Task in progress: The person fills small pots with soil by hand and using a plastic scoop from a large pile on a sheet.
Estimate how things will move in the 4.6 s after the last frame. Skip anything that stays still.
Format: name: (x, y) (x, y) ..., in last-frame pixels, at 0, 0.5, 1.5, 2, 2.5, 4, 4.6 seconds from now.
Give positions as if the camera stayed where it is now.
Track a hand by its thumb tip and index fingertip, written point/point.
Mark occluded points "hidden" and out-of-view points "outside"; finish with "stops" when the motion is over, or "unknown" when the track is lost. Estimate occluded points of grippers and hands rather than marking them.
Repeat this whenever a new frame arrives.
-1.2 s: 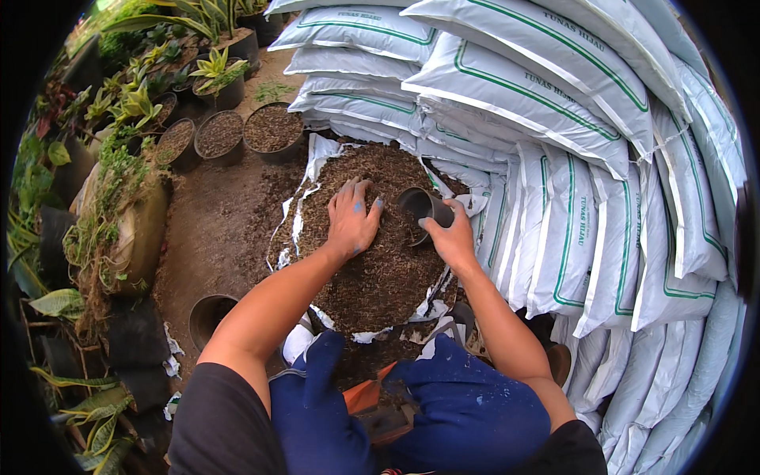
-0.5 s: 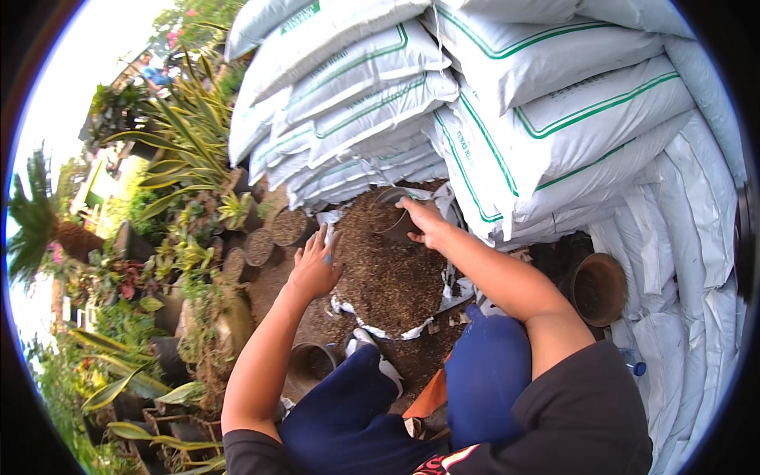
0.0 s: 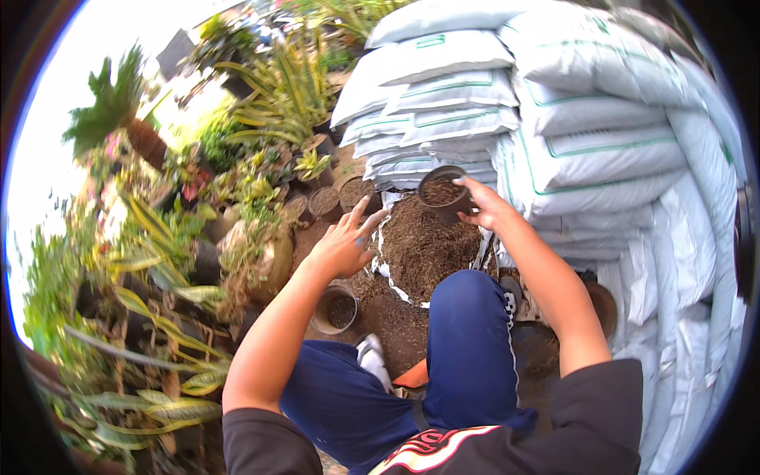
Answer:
small black plastic pot: (445, 194) (408, 182) (334, 280) (330, 289) (332, 281) (307, 193) (312, 196)
wide gray-brown plastic pot: (336, 309) (336, 309) (336, 309) (336, 309) (336, 309) (324, 242) (329, 239)
left hand: (369, 253)/(385, 210) (339, 300)/(340, 282) (304, 283)/(306, 268) (293, 286)/(291, 272) (294, 285)/(291, 272) (309, 259)/(305, 249) (318, 250)/(313, 236)
right hand: (455, 180)/(454, 187) (410, 165)/(425, 166) (337, 286)/(336, 255) (339, 295)/(331, 267) (341, 291)/(334, 263) (318, 210)/(318, 178) (329, 218)/(316, 186)

